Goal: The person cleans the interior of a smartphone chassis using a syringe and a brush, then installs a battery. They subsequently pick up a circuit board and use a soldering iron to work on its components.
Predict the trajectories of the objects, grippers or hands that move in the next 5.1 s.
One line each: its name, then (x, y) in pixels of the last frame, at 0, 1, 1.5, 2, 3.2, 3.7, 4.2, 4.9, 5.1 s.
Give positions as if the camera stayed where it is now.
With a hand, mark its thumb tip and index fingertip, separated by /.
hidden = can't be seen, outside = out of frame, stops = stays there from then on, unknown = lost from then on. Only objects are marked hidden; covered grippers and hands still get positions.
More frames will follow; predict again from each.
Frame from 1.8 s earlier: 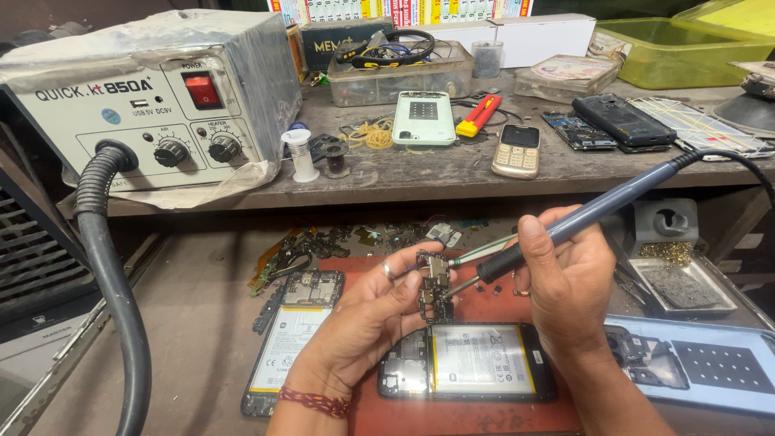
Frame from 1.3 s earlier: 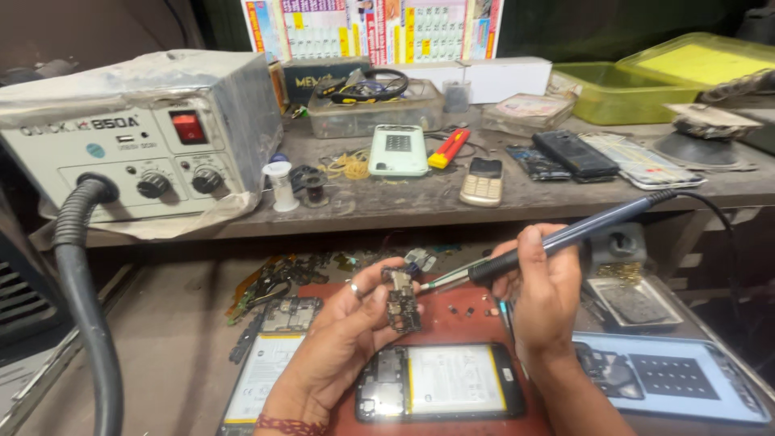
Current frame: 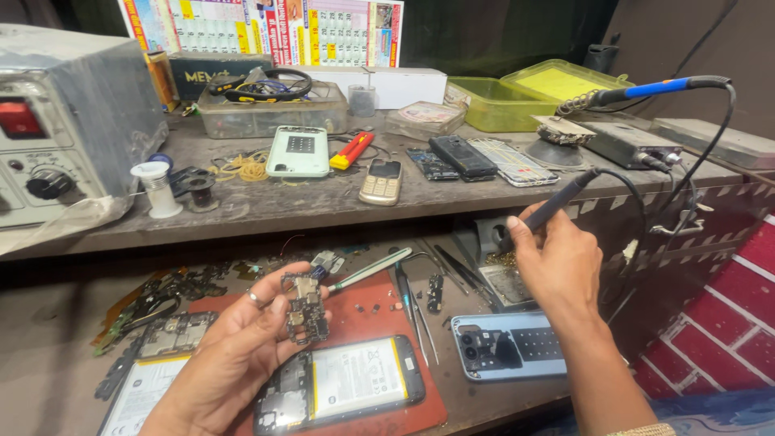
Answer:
small phone circuit board: (305, 308) (405, 302) (435, 306) (417, 307) (301, 317) (291, 318) stops
grey-blue soldering iron: (547, 210) (560, 229) (551, 240) (569, 239) (429, 227) (411, 239) (415, 242) stops
left hand: (283, 305)/(307, 271) (389, 291)/(403, 259) (428, 298)/(439, 265) (409, 298)/(420, 261) (272, 311)/(298, 274) (268, 309)/(291, 278) (269, 307)/(292, 279) (271, 308)/(295, 279) (275, 310)/(296, 280)
right hand: (512, 222)/(525, 224) (522, 239)/(529, 234) (516, 244)/(519, 235) (524, 229)/(543, 241) (403, 227)/(418, 212) (392, 240)/(406, 219) (390, 243)/(405, 224) (393, 246)/(407, 227) (395, 247)/(408, 229)

